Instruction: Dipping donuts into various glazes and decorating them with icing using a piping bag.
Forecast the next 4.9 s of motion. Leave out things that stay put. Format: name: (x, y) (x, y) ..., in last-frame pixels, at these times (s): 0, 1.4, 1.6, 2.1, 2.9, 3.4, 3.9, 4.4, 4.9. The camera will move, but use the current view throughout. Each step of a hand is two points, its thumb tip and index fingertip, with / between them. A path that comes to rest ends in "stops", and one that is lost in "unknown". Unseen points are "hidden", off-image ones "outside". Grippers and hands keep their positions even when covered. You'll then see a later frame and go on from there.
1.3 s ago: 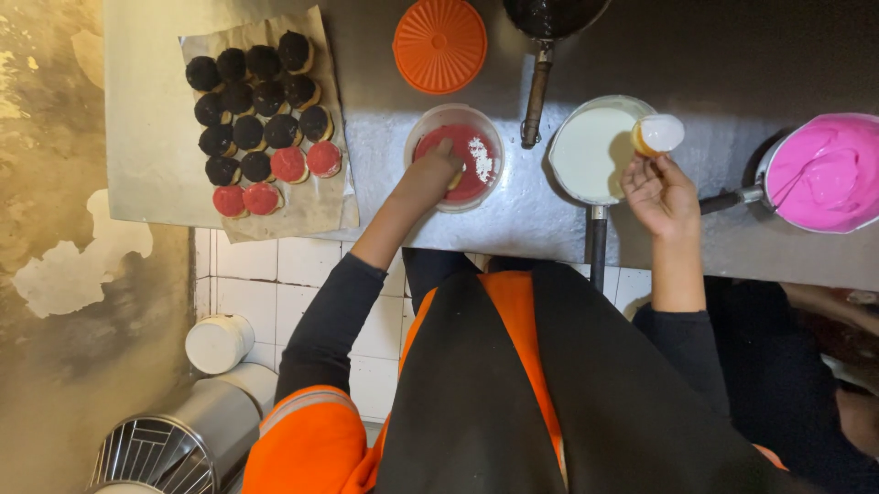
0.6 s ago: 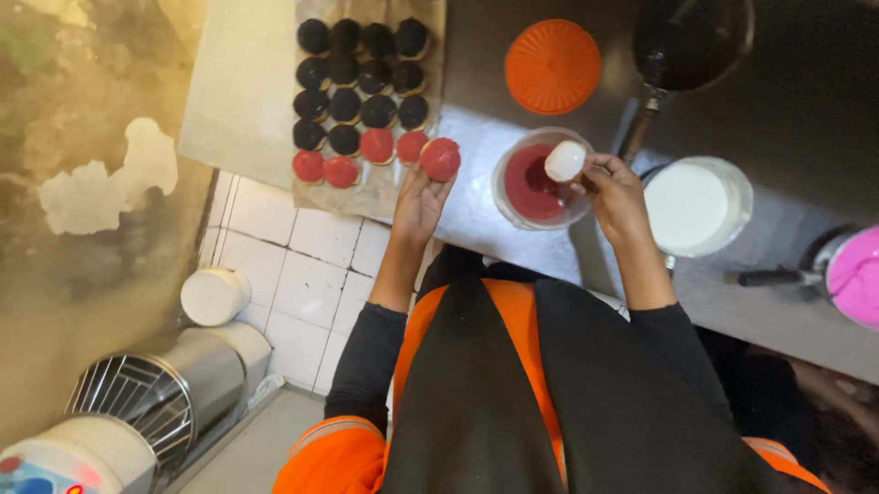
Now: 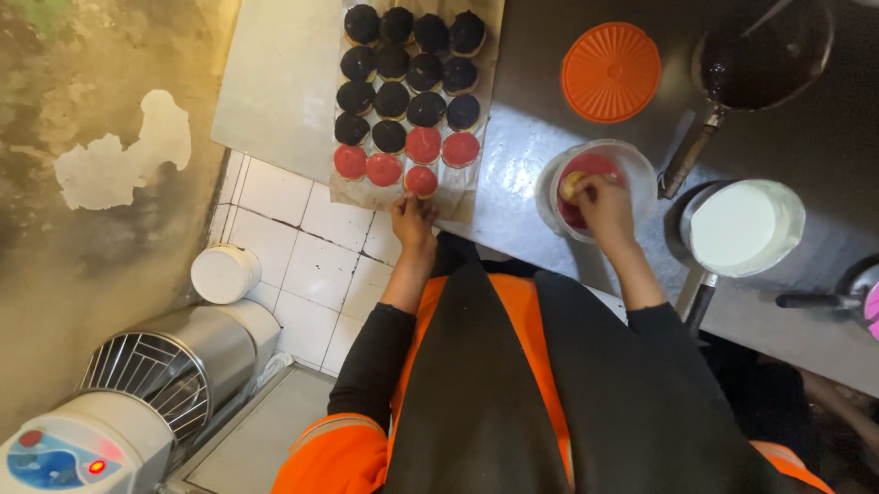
small glazed donut: (574, 187) (451, 173) stops
parchment sheet with donuts: (411, 107) (411, 107) (419, 91) (419, 103) (417, 97) (420, 92) hidden hidden hidden
left hand: (409, 195)/(409, 193) (371, 43)/(371, 26) outside (405, 1)/outside outside outside (672, 451)/(700, 480) outside outside
right hand: (575, 195)/(578, 189) (466, 208)/(476, 185) (473, 217)/(478, 199) (496, 224)/(489, 220) (501, 230)/(492, 227) (521, 242)/(518, 236) (593, 417)/(600, 410) outside outside

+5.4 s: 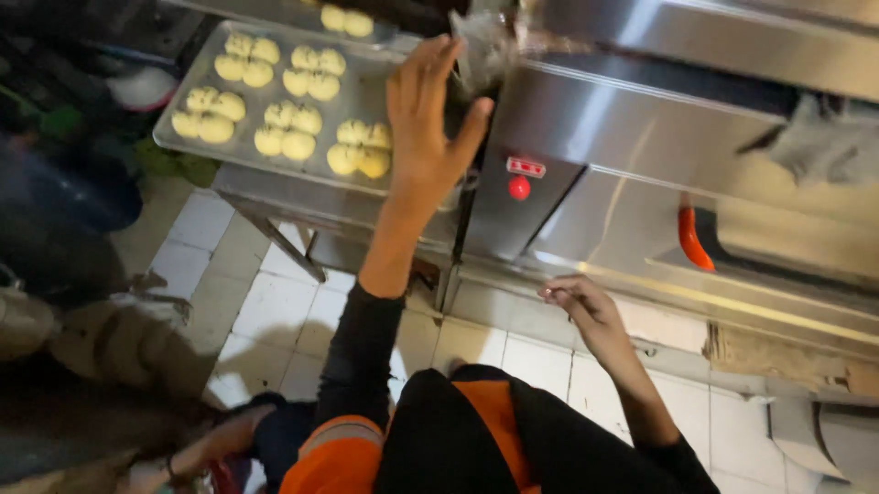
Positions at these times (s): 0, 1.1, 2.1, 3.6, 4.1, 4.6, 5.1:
chocolate piping bag: (515, 41) (515, 41) (507, 62) (672, 382) outside outside outside
left hand: (481, 104)/(455, 51) (495, 1)/outside (453, 64)/(454, 43) (438, 329)/(461, 331) outside outside outside
right hand: (564, 300)/(550, 289) (500, 185)/(501, 190) (499, 127)/(518, 109) (654, 335)/(646, 325) outside outside outside

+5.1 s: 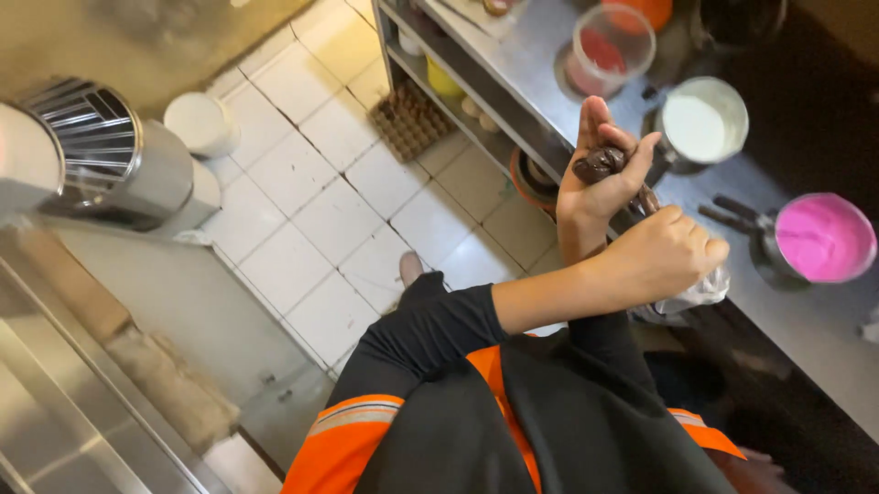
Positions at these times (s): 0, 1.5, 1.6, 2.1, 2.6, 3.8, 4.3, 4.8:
chocolate piping bag: (640, 200) outside outside outside outside outside outside outside
left hand: (701, 255)/(692, 255) outside outside outside outside outside stops
right hand: (662, 140)/(608, 139) outside outside outside outside outside outside outside

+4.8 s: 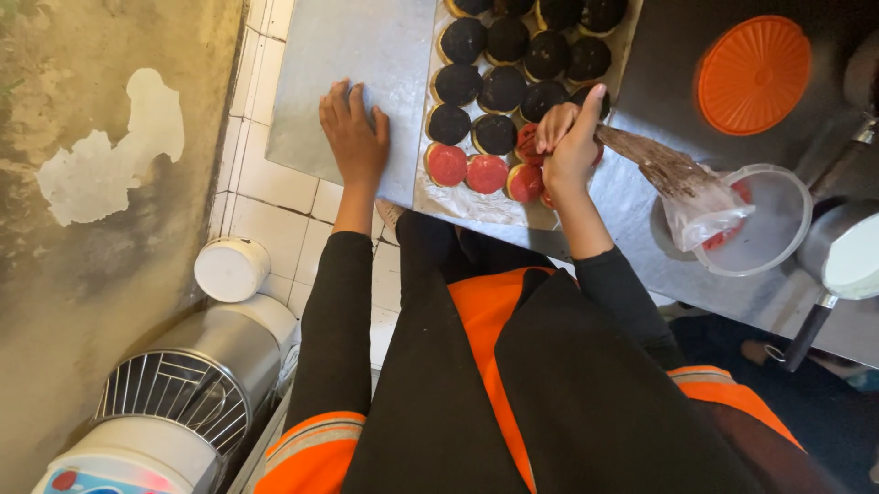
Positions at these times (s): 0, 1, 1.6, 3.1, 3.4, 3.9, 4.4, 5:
chocolate piping bag: (643, 154) (710, 145) (712, 151) (711, 174) (582, 162) (565, 138) (556, 157) (555, 175)
right hand: (609, 89)/(573, 141) (701, 83)/(652, 122) (708, 94)/(661, 132) (738, 115)/(678, 146) (537, 89)/(506, 145) (514, 78)/(497, 127) (507, 98)/(492, 143) (501, 117)/(487, 160)

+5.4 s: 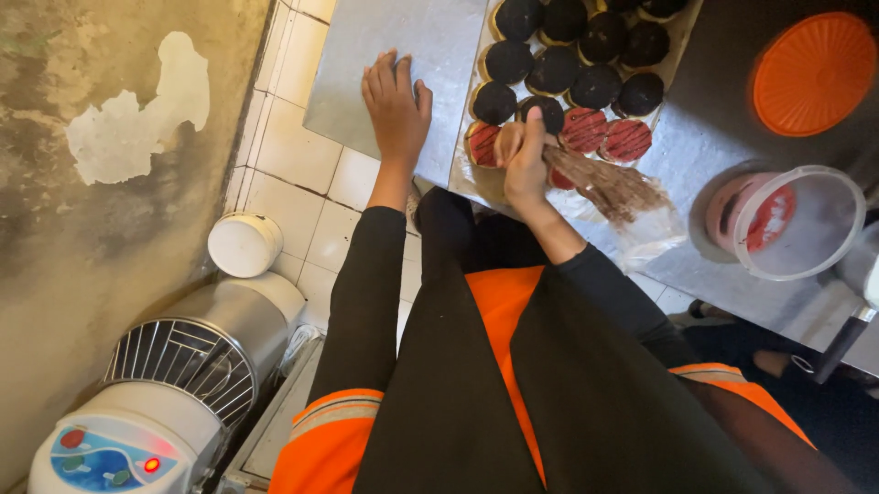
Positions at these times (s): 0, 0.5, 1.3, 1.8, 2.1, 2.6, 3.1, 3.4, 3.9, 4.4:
chocolate piping bag: (588, 176) (640, 169) (630, 195) (660, 198) (690, 194) (690, 213) (710, 225) (728, 212) (755, 197) (756, 107)
right hand: (542, 110)/(526, 155) (599, 98)/(570, 144) (587, 125)/(563, 168) (620, 129)/(591, 172) (660, 122)/(624, 163) (661, 146)/(622, 182) (681, 156)/(643, 194) (705, 146)/(662, 183) (731, 131)/(690, 166) (685, 112)/(687, 115)

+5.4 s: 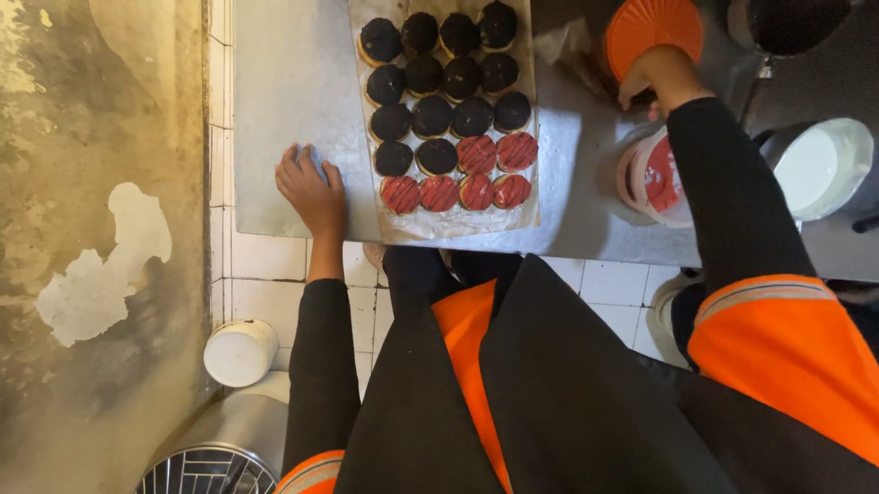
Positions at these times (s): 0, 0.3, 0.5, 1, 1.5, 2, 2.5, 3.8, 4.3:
left hand: (325, 163)/(308, 146) (324, 167)/(307, 150) (326, 167)/(309, 150) (327, 174)/(306, 155) (664, 403)/(712, 387) outside outside outside outside
right hand: (618, 103)/(638, 95) (592, 60)/(598, 69) (625, 19)/(604, 41) outside/(829, 44) outside outside outside outside outside

